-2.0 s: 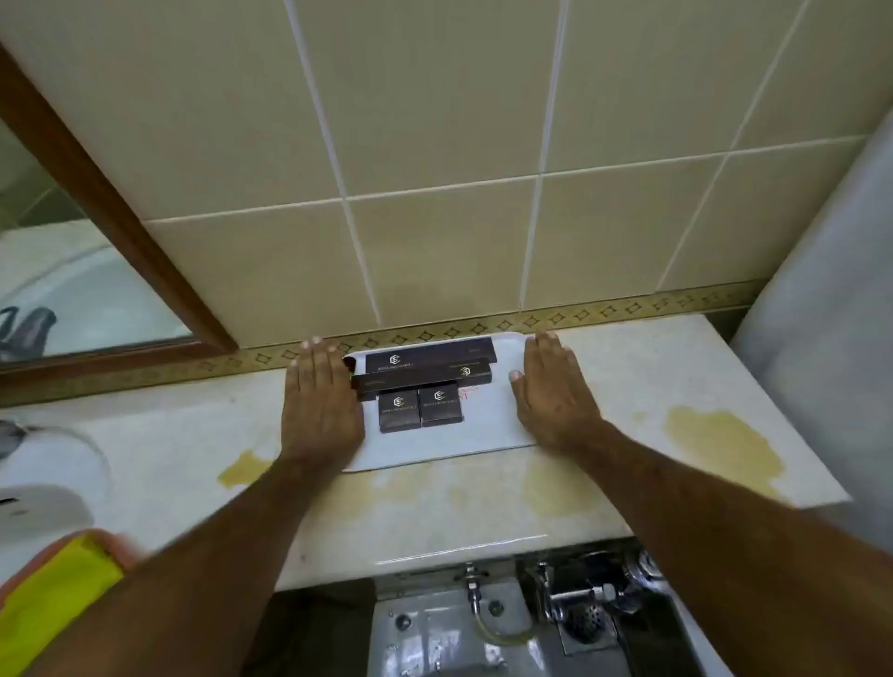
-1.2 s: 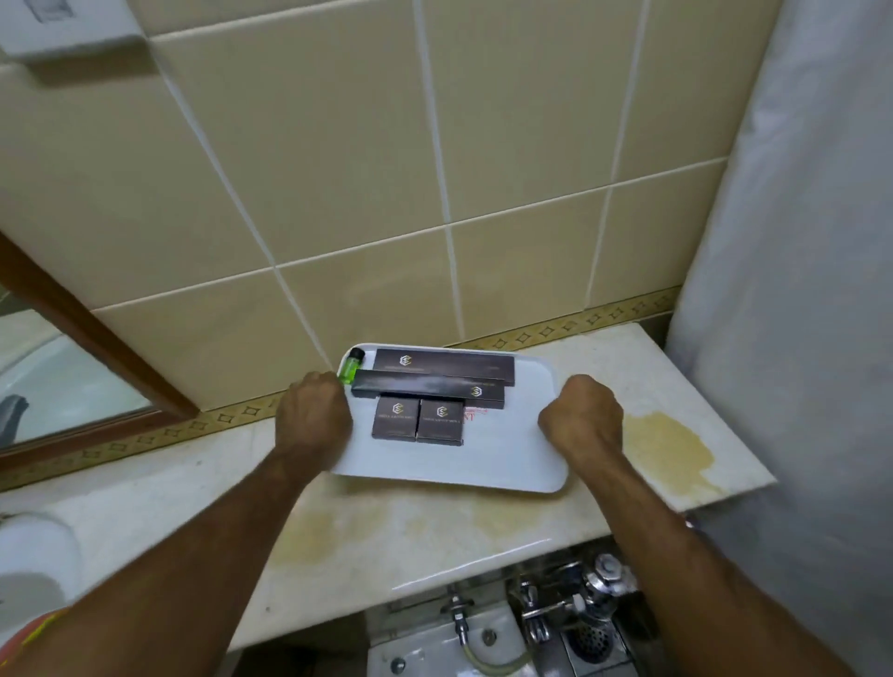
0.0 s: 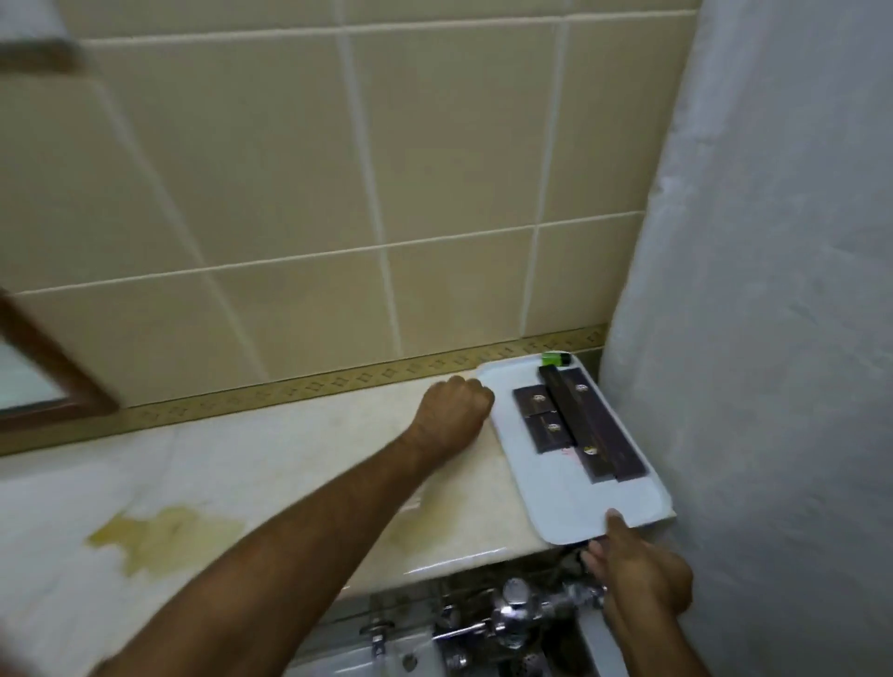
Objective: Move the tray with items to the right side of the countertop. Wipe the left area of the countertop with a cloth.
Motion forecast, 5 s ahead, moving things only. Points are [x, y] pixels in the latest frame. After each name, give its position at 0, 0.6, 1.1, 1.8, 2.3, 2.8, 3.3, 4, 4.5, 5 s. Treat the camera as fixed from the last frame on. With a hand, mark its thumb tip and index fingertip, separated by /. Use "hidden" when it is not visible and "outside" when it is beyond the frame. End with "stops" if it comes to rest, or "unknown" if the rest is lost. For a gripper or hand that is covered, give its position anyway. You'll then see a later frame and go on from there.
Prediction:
white tray with toiletries: [572, 445] hidden hidden [450, 427] stops
yellow cloth: [0, 0] outside outside [122, 579] [117, 578] [144, 578] [183, 574] [363, 474] [467, 441] [454, 513]
left hand: [466, 404]/[470, 404] outside outside [53, 523]/[49, 521] [29, 590]/outside [36, 589]/outside [52, 562]/outside [189, 527]/[178, 487] [194, 527]/[183, 487] [188, 525]/[175, 491]
right hand: [606, 514]/[597, 542] outside outside/[12, 597] [184, 566]/[205, 549] [79, 598]/[96, 544] [115, 594]/[143, 532] [156, 588]/[187, 525] [327, 471]/[350, 431] [438, 435]/[455, 403] [430, 504]/[455, 464]

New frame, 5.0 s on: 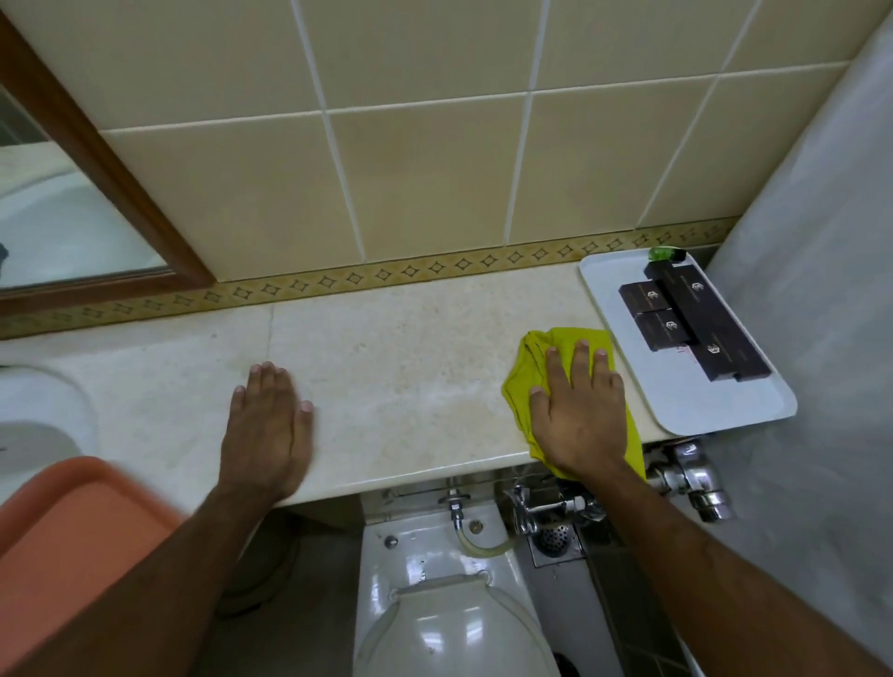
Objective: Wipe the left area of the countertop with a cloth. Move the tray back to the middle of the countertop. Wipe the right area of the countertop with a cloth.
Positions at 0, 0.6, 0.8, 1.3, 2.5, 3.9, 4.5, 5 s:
white tray with toiletries: [684, 339] [684, 339] [684, 339] [684, 339] [686, 347] [421, 334] stops
yellow cloth: [572, 402] [342, 412] [253, 427] [242, 471] hidden [274, 487] [326, 469] [601, 383]
left hand: [305, 402]/[279, 370] [108, 501]/[62, 483] [115, 503]/[73, 488] [110, 510]/[69, 495] [588, 274]/[586, 273] [253, 378]/[239, 379] [370, 410]/[378, 402] [609, 318]/[590, 307]
right hand: [542, 393]/[560, 357] [297, 409]/[325, 363] [202, 434]/[224, 380] [231, 524]/[218, 469] [737, 422]/[729, 434] [511, 306]/[527, 307] [345, 514]/[343, 454] [629, 414]/[636, 427]

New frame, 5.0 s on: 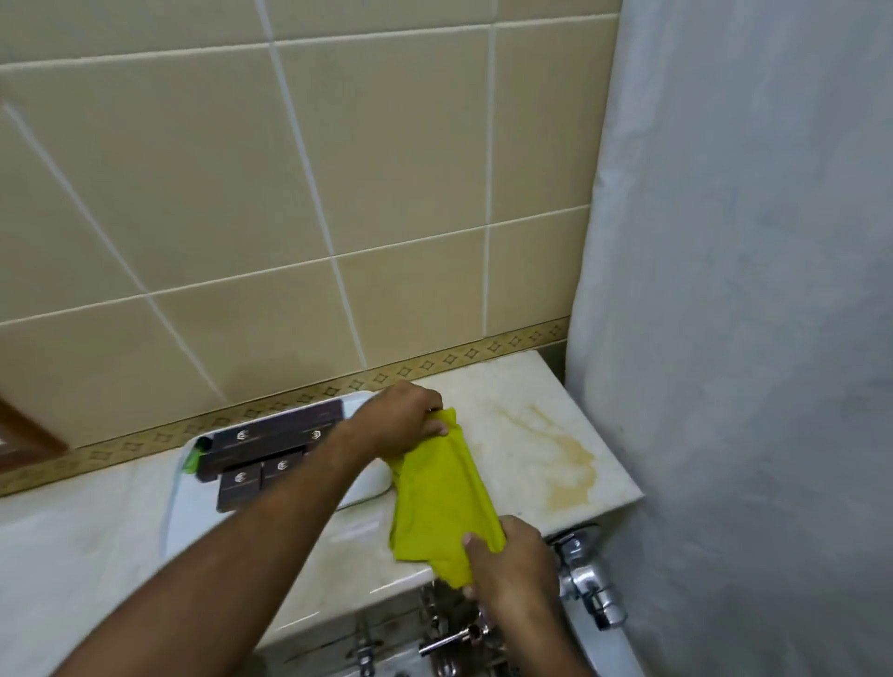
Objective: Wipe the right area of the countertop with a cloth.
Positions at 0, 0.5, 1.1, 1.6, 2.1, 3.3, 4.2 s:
yellow cloth: [444, 500] [456, 496] [531, 408] [565, 489] [420, 566] [31, 672] outside
left hand: [447, 431]/[434, 422] [380, 450]/[372, 428] [383, 448]/[374, 421] [379, 452]/[368, 430] [138, 573]/[111, 545] outside outside
right hand: [466, 531]/[479, 543] [407, 485]/[419, 442] [495, 401]/[498, 371] [525, 471]/[539, 436] [379, 563]/[409, 511] [72, 657]/[103, 628] outside

